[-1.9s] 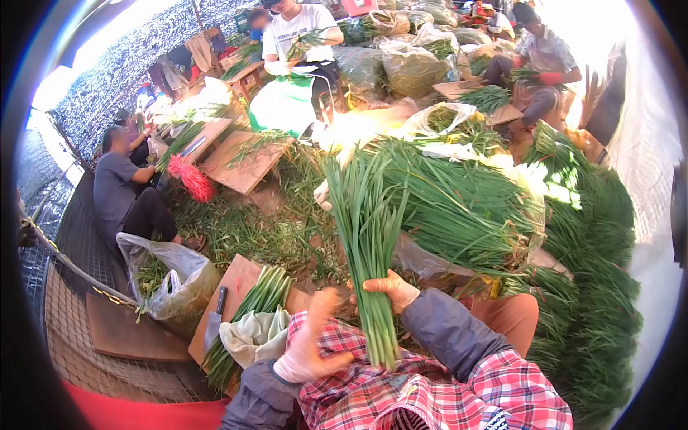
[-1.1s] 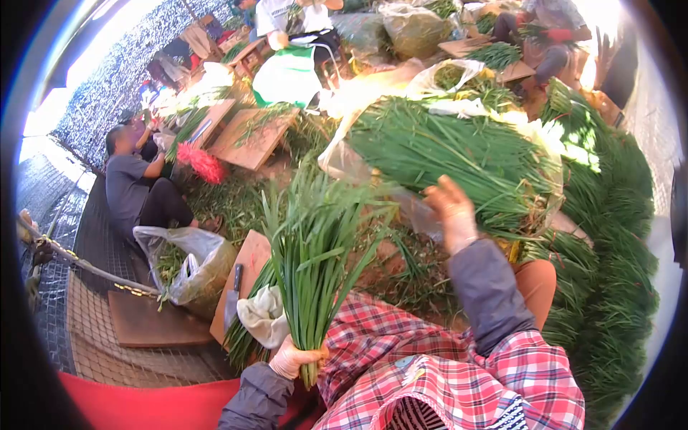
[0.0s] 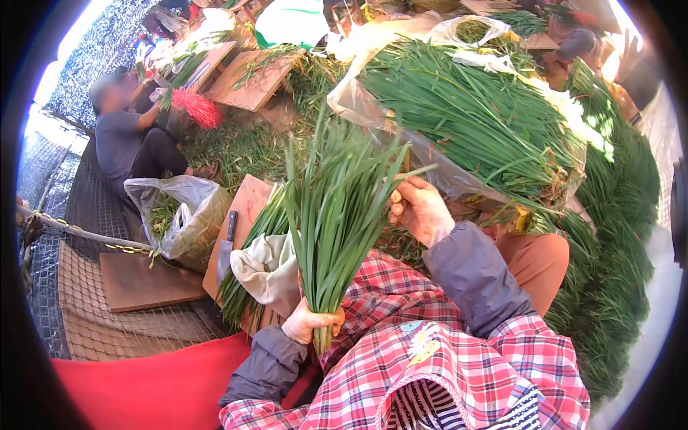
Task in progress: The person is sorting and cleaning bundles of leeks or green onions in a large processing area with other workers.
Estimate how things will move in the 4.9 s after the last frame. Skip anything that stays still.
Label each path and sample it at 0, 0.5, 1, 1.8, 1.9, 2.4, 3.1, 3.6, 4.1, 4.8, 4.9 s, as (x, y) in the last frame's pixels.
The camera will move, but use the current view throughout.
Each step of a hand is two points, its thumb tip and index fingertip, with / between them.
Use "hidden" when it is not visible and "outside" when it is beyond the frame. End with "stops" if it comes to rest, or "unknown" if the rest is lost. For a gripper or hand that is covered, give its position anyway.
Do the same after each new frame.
bunch of green leeks: (334, 231) (326, 235) (337, 236) (336, 239) (330, 236) (346, 239) (337, 237) (340, 235) (340, 233) (339, 222) (332, 226)
left hand: (334, 322)/(342, 300) (328, 328)/(331, 310) (328, 329)/(325, 301) (327, 325)/(319, 289) (329, 320)/(320, 286) (344, 319)/(335, 280) (347, 312)/(335, 283) stops
right hand: (398, 181)/(392, 178) (433, 191)/(424, 183) (403, 182)/(400, 169) (392, 206)/(396, 198) (391, 200)/(399, 195) (417, 190)/(425, 189) (346, 250)/(359, 226) (363, 213)/(364, 215) (367, 214)/(371, 203) (386, 168)/(377, 174) (401, 202)/(397, 212)

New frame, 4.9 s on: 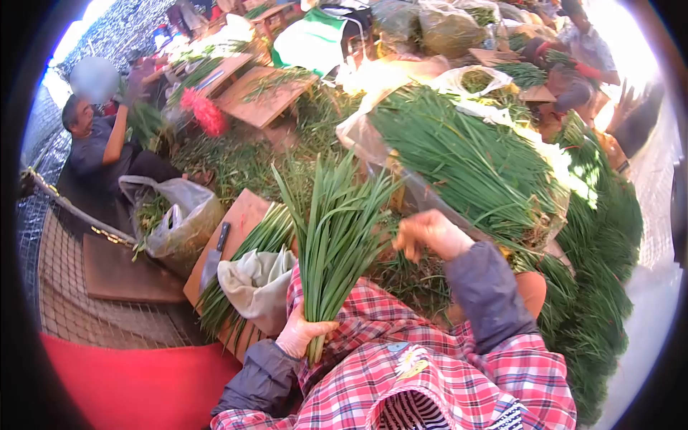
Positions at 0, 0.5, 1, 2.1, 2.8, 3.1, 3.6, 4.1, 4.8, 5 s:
bunch of green leeks: (331, 249) (347, 250) (350, 252) (327, 185) (247, 273) (252, 274) (250, 268) stops
pale cream cloth: (257, 287) (257, 287) (257, 287) (257, 287) (222, 345) (255, 333) (256, 295) (304, 177) (403, 234) (411, 230)
left hand: (337, 326)/(331, 304) (348, 329)/(344, 304) (347, 328)/(346, 304) (309, 299)/(269, 259) (180, 388)/(182, 373) (232, 348)/(243, 333) (270, 265)/(244, 234) (237, 159)/(228, 151) (414, 231)/(390, 200) (395, 230)/(399, 219)
right hand: (401, 233)/(395, 242) (357, 247)/(368, 222) (356, 234)/(361, 230) (305, 233)/(305, 224) (260, 247)/(234, 234) (274, 248)/(239, 236) (270, 267)/(270, 239) (356, 99)/(325, 82) (374, 188)/(374, 166) (399, 185)/(398, 153)

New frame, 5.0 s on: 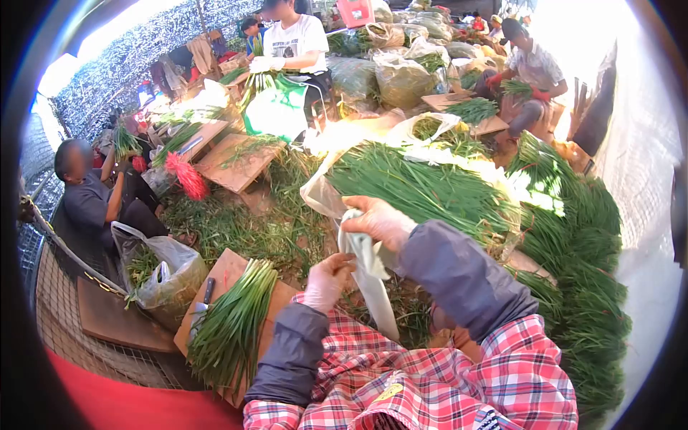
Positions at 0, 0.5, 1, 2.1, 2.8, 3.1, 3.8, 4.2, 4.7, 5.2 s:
pale cream cloth: (368, 269) (370, 241) (362, 245) (355, 324) (354, 338) (341, 341) stops
bunch of green leeks: hidden hidden hidden hidden hidden hidden hidden (427, 210) (426, 209) (415, 173)
left hand: (349, 267)/(352, 259) (388, 271)/(356, 247) (335, 249)/(339, 237) (283, 370)/(292, 367) (297, 396)/(299, 389) (289, 395)/(286, 384) (308, 308)/(296, 290) (298, 291)/(293, 288) (324, 331)/(317, 306) (380, 279)/(383, 266)
right hand: (341, 228)/(341, 204) (358, 207)/(357, 195) (372, 200)/(368, 180) (416, 368)/(409, 361) (446, 341)/(431, 339) (442, 340)/(434, 325) (432, 251)/(436, 207) (440, 253)/(444, 206) (440, 260)/(449, 213) (456, 210)/(455, 186)

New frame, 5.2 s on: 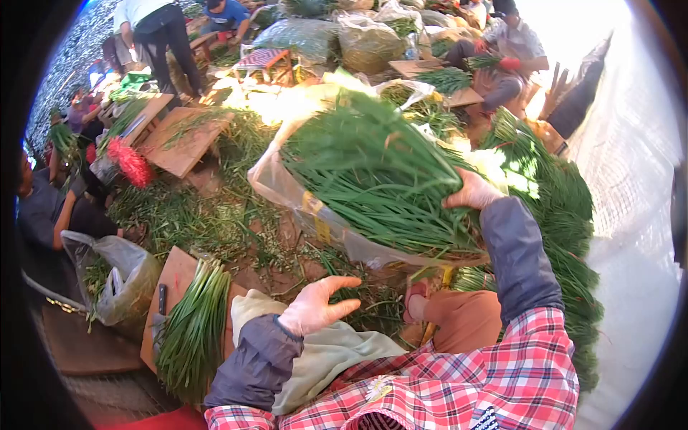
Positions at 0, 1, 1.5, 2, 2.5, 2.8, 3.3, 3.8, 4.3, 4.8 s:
bunch of green leeks: (392, 156) (376, 210) (309, 273) (188, 292) (123, 322) (131, 305) (338, 264) (337, 246) (401, 230) (411, 230)
left hand: (356, 301)/(357, 280) (384, 205)/(385, 192) (306, 278)/(324, 247) (206, 315)/(199, 267) (72, 355)/(54, 310) (144, 304)/(135, 260) (320, 266)/(339, 263) (352, 292)/(331, 266) (343, 301)/(304, 269) (331, 300)/(330, 294)
right hand: (444, 206)/(440, 173) (430, 233)/(419, 199) (411, 221)/(404, 194) (421, 236)/(415, 236) (429, 240)/(423, 234) (443, 231)/(441, 183) (336, 267)/(319, 259) (319, 255)/(323, 239) (432, 179)/(430, 171) (445, 171)/(443, 163)

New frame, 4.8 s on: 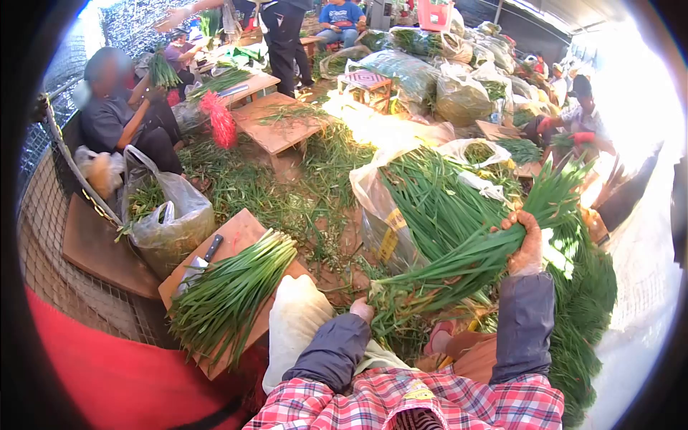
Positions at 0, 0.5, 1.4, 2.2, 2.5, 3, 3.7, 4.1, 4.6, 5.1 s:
bunch of green leeks: (473, 260) (501, 246) (387, 324) (402, 303) (397, 308) (430, 297) (371, 306) (360, 317) (309, 313) (336, 310)
left hand: (375, 307)/(375, 302) (353, 305)/(358, 306) (380, 288)/(401, 290) (384, 357)/(398, 340) (379, 366)/(391, 351) (413, 359)/(430, 344) (374, 368)/(352, 325) (353, 374)/(353, 360) (303, 371)/(303, 354) (324, 356)/(319, 327)
right hand: (519, 213)/(517, 208) (568, 181)/(564, 176) (379, 331)/(370, 312) (462, 291)/(401, 258) (457, 287)/(399, 265) (434, 292)/(382, 273) (373, 303)/(361, 295) (402, 253)/(399, 246) (443, 236)/(443, 235) (353, 293)/(350, 279)

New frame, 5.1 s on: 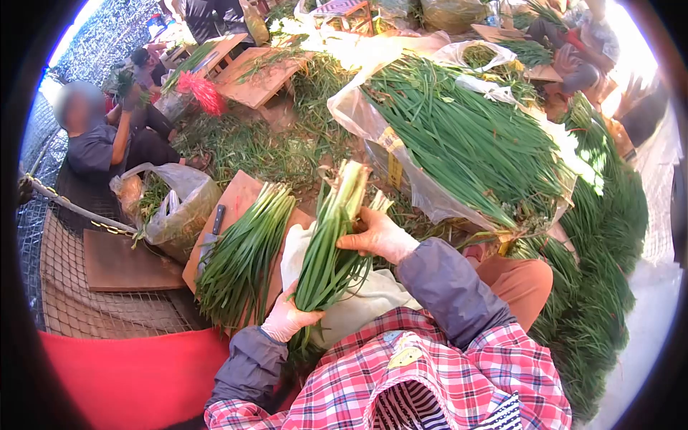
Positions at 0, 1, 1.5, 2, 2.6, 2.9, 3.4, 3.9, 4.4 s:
bunch of green leeks: (328, 260) (321, 268) (330, 268) (319, 279) (325, 287) (330, 290) (335, 288) stops
left hand: (323, 314)/(318, 281) (312, 329)/(315, 306) (321, 326)/(323, 300) (289, 324)/(281, 285) (300, 329)/(284, 282) (313, 343)/(289, 293) (302, 332)/(289, 289) (294, 320)/(294, 282) (294, 324)/(297, 284)
right hand: (337, 240)/(339, 221) (381, 226)/(382, 199) (355, 227)/(355, 230) (418, 228)/(425, 210) (365, 266)/(377, 238) (373, 267)/(374, 248) (402, 249)/(401, 223) (380, 232)/(364, 227) (409, 233)/(407, 232)

